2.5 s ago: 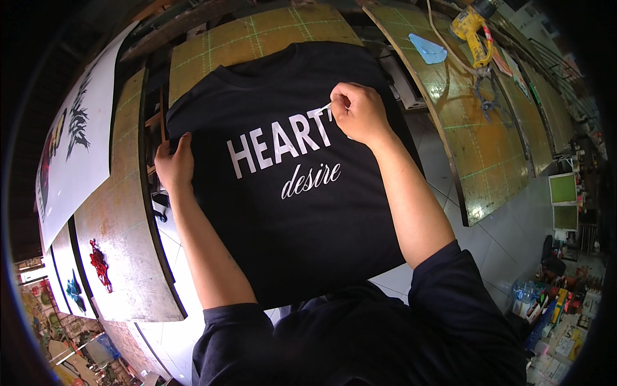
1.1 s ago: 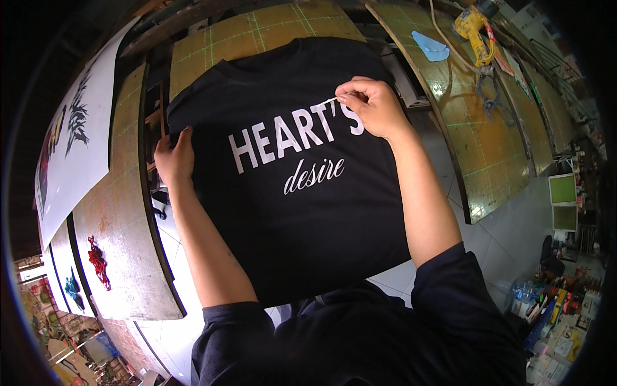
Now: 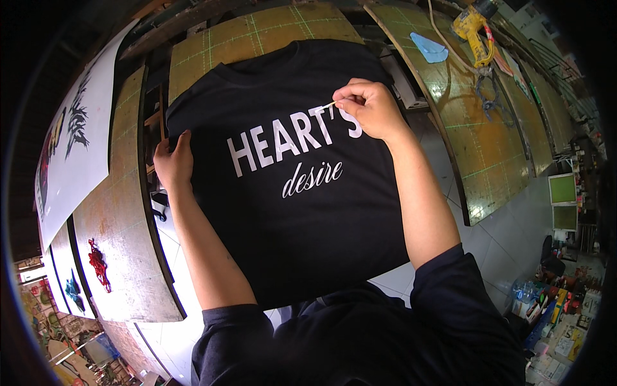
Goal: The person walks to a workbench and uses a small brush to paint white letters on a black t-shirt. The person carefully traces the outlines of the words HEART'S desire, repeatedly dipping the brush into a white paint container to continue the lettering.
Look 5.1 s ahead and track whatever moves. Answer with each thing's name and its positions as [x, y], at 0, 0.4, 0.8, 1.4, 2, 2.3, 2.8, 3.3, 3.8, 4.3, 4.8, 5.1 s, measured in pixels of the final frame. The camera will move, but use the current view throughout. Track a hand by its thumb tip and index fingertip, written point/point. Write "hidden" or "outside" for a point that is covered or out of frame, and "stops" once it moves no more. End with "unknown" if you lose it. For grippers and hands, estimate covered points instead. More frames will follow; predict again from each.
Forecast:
small thin white paint brush: [329, 105] [329, 103] [330, 103] [329, 103] [328, 104] [330, 100] [333, 86] [342, 85] [345, 89] [341, 91] [335, 77] [342, 72]
left hand: [186, 131]/[170, 140] [186, 131]/[169, 140] [186, 131]/[170, 140] [186, 132]/[169, 141] [187, 131]/[169, 141] [187, 132]/[169, 140] [90, 194]/[82, 148] outside outside outside [171, 181]/[156, 174] [184, 142]/[172, 158]
right hand: [339, 102]/[336, 100] [340, 101]/[336, 99] [339, 101]/[336, 100] [340, 101]/[337, 101] [340, 101]/[337, 101] [342, 99]/[340, 97] [345, 88]/[342, 83] [351, 88]/[348, 84] [353, 90]/[351, 85] [351, 93]/[349, 87] [349, 79]/[348, 75] [352, 77]/[350, 75]

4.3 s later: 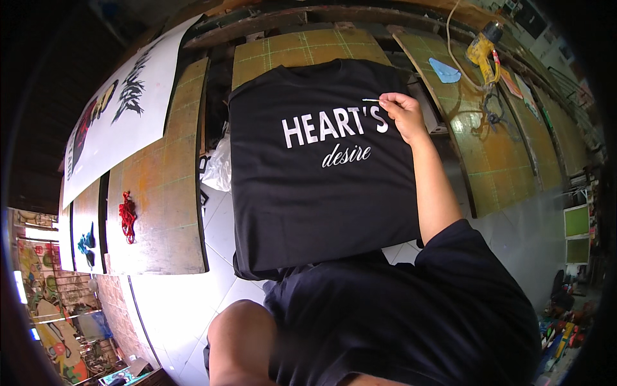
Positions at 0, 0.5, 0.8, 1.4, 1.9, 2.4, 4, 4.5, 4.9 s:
small thin white paint brush: [372, 99] [368, 89] [374, 85] [369, 118] [365, 126] stops
left hand: [325, 368]/[342, 338] [238, 135]/[224, 130] [242, 120]/[226, 135] [241, 113]/[220, 117] [240, 118]/[221, 131] [241, 119]/[223, 132] [240, 119]/[228, 142] stops
right hand: [380, 101]/[379, 97] [379, 91]/[378, 89] [381, 89]/[380, 88] [377, 117]/[375, 116] [375, 121]/[376, 125] stops

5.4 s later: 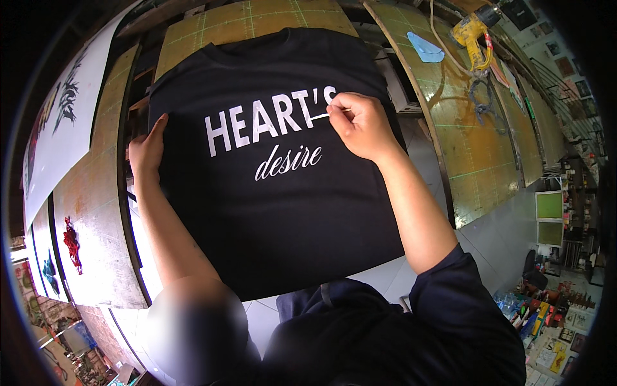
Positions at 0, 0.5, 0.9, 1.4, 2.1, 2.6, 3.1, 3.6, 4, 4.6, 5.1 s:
small thin white paint brush: [320, 117] [349, 78] [343, 85] [344, 100] [345, 101] [346, 100] [345, 101] [345, 101] [344, 101] [340, 84] [340, 90]
left hand: [165, 114]/[158, 139] [165, 115]/[155, 138] [165, 116]/[156, 137] [165, 116]/[153, 134] [165, 116]/[146, 126] [165, 117]/[146, 130] [164, 116]/[154, 137] [164, 115]/[150, 134] [164, 115]/[154, 136] [165, 115]/[156, 134] [165, 117]/[157, 140]
right hand: [332, 106]/[335, 112] [360, 80]/[359, 84] [356, 85]/[356, 84] [354, 97]/[353, 96] [353, 98]/[353, 96] [354, 100]/[354, 97] [354, 99]/[354, 97] [354, 100]/[355, 98] [355, 99]/[354, 98] [348, 86]/[350, 84] [350, 91]/[350, 91]

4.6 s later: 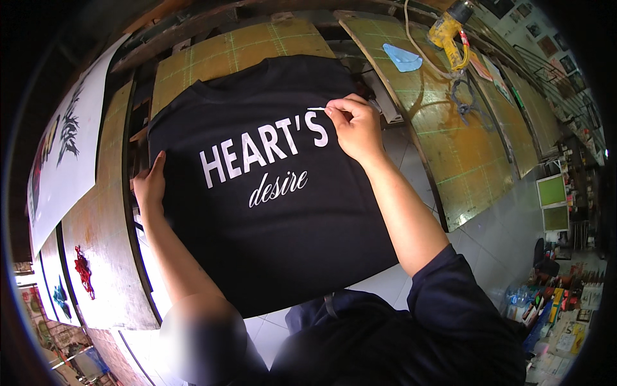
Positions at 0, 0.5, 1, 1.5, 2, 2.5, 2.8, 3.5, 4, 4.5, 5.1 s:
small thin white paint brush: [319, 109] [321, 114] [320, 116] [319, 111] [321, 115] [321, 115] [322, 111] [330, 139] stops
right hand: [327, 110]/[329, 107] [330, 114]/[329, 114] [329, 117]/[329, 115] [330, 115]/[329, 111] [330, 116]/[329, 115] [331, 116]/[328, 116] [332, 117]/[332, 115] [340, 138]/[337, 136] stops

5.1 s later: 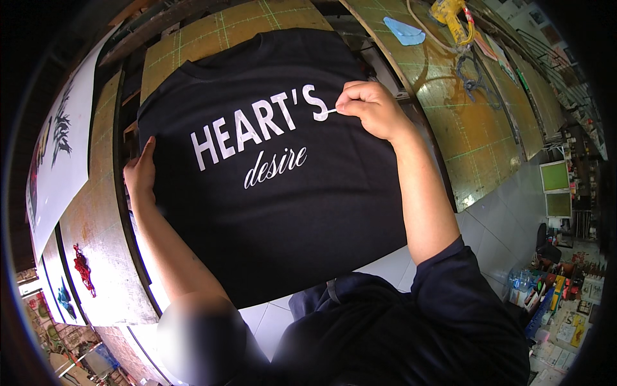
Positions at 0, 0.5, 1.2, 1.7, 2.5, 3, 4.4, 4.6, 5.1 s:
small thin white paint brush: [331, 111] [329, 113] [331, 114] [334, 112] [329, 96] [322, 87] [459, 101] [524, 133] [474, 176]
right hand: [339, 109]/[339, 110] [338, 110]/[338, 112] [340, 116]/[337, 110] [342, 114]/[340, 108] [338, 104]/[338, 96] [328, 98]/[336, 63] [467, 114]/[457, 101] [515, 144]/[511, 111] [470, 192]/[517, 145]

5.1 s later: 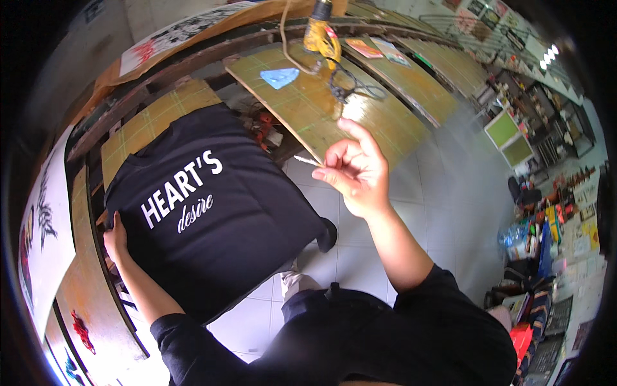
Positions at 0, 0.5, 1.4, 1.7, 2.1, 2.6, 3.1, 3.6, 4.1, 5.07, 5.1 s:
small thin white paint brush: [308, 161] [196, 148] [191, 176] [192, 176] [196, 155] [193, 161] [204, 182] [207, 184] [207, 185] [204, 173] [203, 172]
left hand: [115, 211]/[109, 231] [120, 214]/[117, 235] stops
right hand: [313, 175]/[338, 117] [209, 157]/[209, 152] [196, 180]/[198, 178] [197, 178]/[199, 175] [201, 161]/[207, 163] [201, 172]/[202, 170] [212, 185]/[213, 185] [216, 186]/[216, 185] [218, 188]/[219, 190] [213, 179]/[214, 178] [212, 178]/[213, 177]

